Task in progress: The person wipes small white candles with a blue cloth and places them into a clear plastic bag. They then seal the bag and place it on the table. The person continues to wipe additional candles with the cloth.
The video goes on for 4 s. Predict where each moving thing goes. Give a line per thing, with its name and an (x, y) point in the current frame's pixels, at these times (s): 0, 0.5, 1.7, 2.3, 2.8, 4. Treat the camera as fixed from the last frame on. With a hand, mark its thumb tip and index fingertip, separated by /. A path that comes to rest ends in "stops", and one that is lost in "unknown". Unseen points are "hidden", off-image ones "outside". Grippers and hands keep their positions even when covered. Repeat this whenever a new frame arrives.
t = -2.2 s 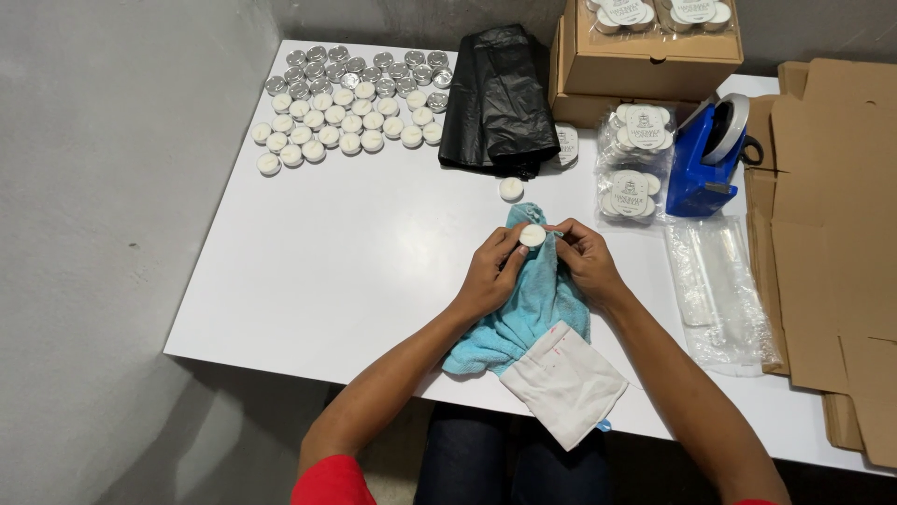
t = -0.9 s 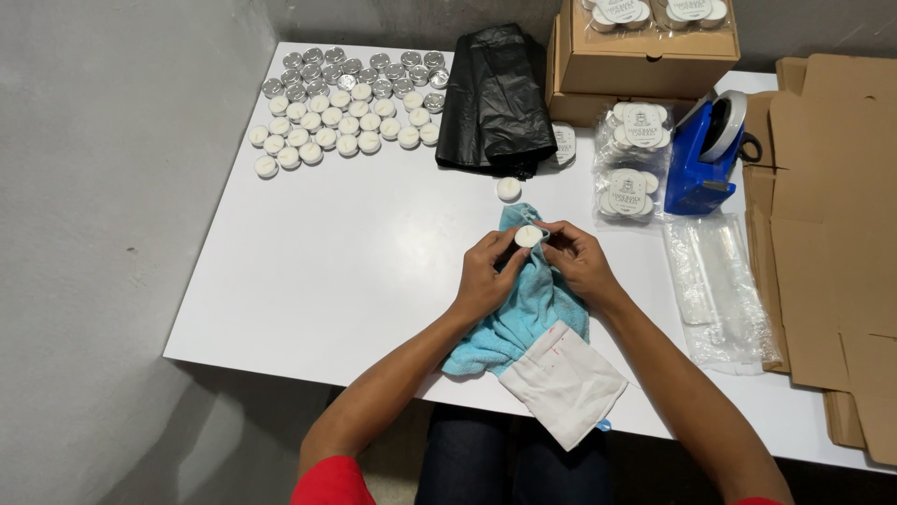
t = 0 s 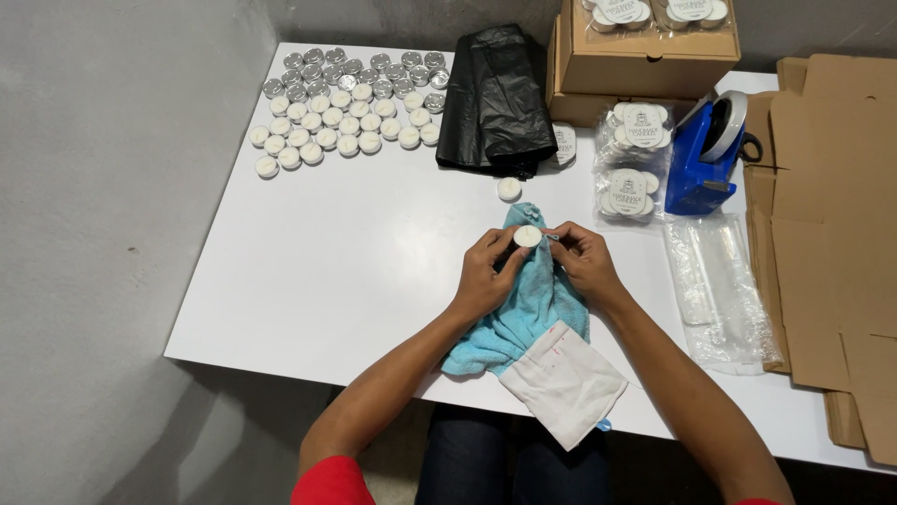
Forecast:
white tealight candle: (527, 237) (509, 215) (487, 187) stops
white tealight candle: (409, 137) (409, 137) (409, 137) (405, 137) (463, 165) (524, 239)
left hand: (526, 247)/(523, 221) (508, 227)/(501, 204) (461, 183)/(444, 169) (416, 147)/(394, 140) (469, 182)/(451, 162) (528, 251)/(515, 226)
right hand: (543, 240)/(540, 238) (542, 238)/(539, 234) (540, 244)/(536, 237) (542, 245)/(537, 241) (543, 241)/(539, 230) (537, 248)/(532, 221)

